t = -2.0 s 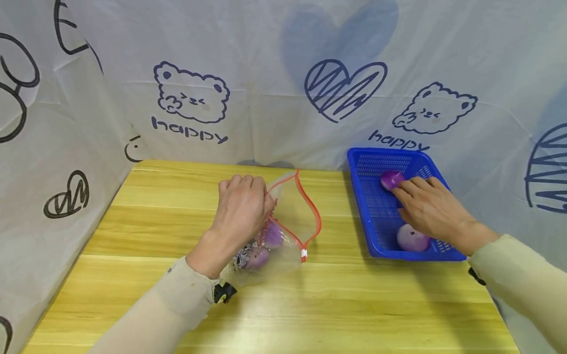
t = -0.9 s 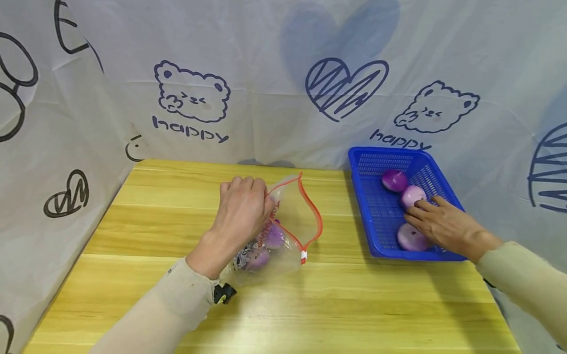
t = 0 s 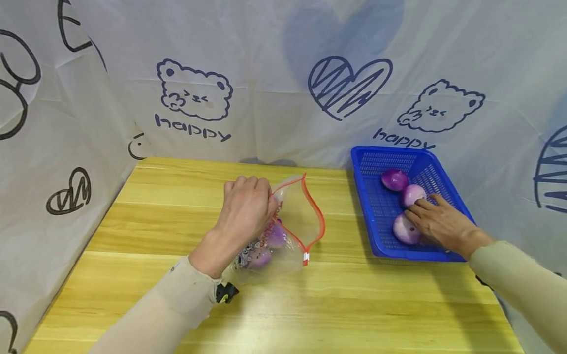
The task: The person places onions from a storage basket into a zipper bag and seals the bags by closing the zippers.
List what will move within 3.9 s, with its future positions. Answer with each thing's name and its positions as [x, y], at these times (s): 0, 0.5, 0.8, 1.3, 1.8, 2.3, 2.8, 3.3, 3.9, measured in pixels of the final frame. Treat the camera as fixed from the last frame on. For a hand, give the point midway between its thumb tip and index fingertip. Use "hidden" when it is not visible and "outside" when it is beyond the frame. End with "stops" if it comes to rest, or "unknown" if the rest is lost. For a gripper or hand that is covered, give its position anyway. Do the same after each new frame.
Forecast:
large pale purple onion: [408, 229] [409, 225] [408, 218] [402, 197] [393, 180] [382, 169] [376, 163] [364, 164] [335, 178]
right hand: [402, 221] [402, 220] [404, 214] [401, 197] [392, 181] [382, 171] [377, 164] [364, 165] [336, 179]

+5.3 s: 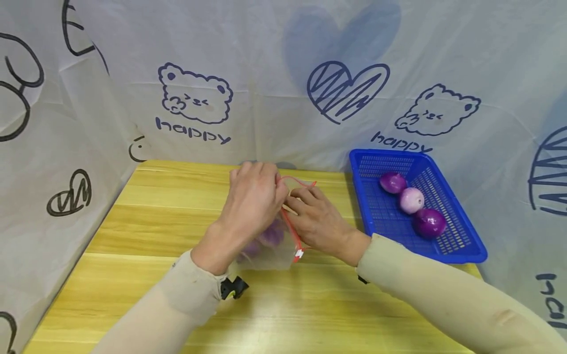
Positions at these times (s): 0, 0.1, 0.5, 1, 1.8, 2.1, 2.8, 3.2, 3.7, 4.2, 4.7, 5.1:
clear zipper bag with red seal: [273, 234] [272, 232] [277, 225] [284, 227] [273, 224] [277, 230] [280, 231] stops
left hand: [275, 184] [271, 180] [262, 177] [269, 190] [247, 185] [258, 190] [261, 193] [262, 194] stops
right hand: [279, 210] [282, 210] [309, 195] [313, 190] [306, 193] [306, 195] [310, 194] [311, 195] [322, 196] [370, 191] [402, 195] [413, 207]

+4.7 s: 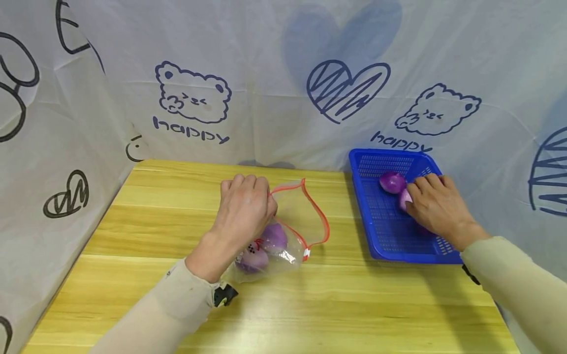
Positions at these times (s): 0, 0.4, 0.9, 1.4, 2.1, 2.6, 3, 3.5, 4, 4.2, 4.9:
large dark purple onion: [429, 225] [429, 225] [425, 222] [423, 222] [424, 215] [413, 198] [396, 189] [384, 175] [372, 166] [368, 165] [325, 192]
right hand: [402, 195] [412, 208] [419, 220] [420, 222] [422, 218] [410, 200] [392, 191] [382, 177] [371, 167] [366, 167] [326, 193]

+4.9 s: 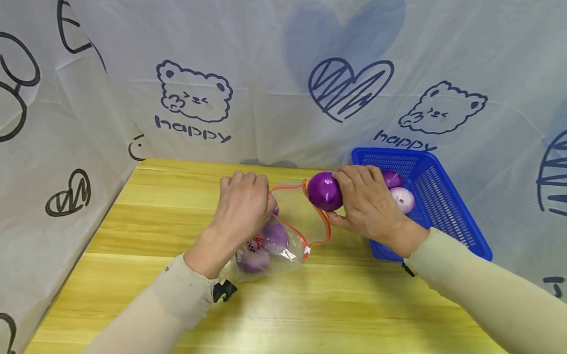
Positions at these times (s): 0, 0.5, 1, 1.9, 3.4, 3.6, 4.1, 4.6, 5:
clear zipper bag with red seal: [282, 233] [273, 243] [273, 241] [272, 228] [279, 223] [279, 224] [280, 222] stops
large dark purple onion: [325, 192] [294, 214] [287, 207] hidden [290, 229] stops
left hand: [261, 196] [269, 195] [271, 195] [254, 188] [247, 190] stops
right hand: [327, 193] [295, 212] [289, 202] [316, 211] [317, 202] [317, 200] [322, 197] [346, 189] [384, 178]

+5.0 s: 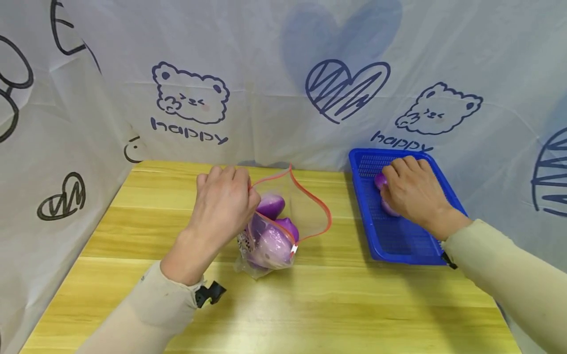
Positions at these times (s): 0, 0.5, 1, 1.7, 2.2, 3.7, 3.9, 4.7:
round pale lilac onion: [390, 206] [390, 206] [390, 206] [390, 206] [393, 203] [391, 192] [389, 189] [385, 175]
right hand: [381, 179] [398, 175] [393, 189] [396, 191] [391, 194] [390, 192] [390, 190] [387, 175]

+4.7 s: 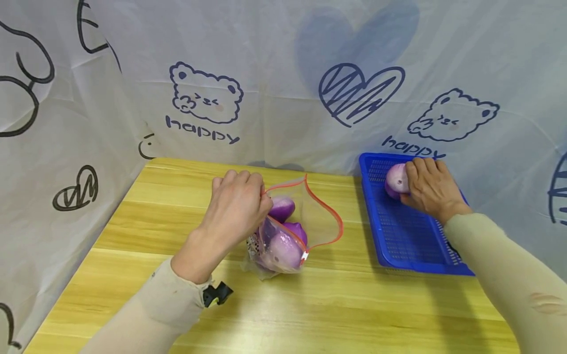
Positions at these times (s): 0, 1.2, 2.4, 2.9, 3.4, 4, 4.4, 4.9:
clear zipper bag with red seal: [291, 229] [290, 232] [288, 235] [282, 237] [281, 236] [284, 232] stops
round pale lilac onion: [400, 178] [383, 170] [318, 198] [295, 217] [287, 212] [283, 217] stops
right hand: [397, 180] [383, 171] [322, 199] [300, 215] [298, 202] [325, 206] [318, 201] [316, 197]

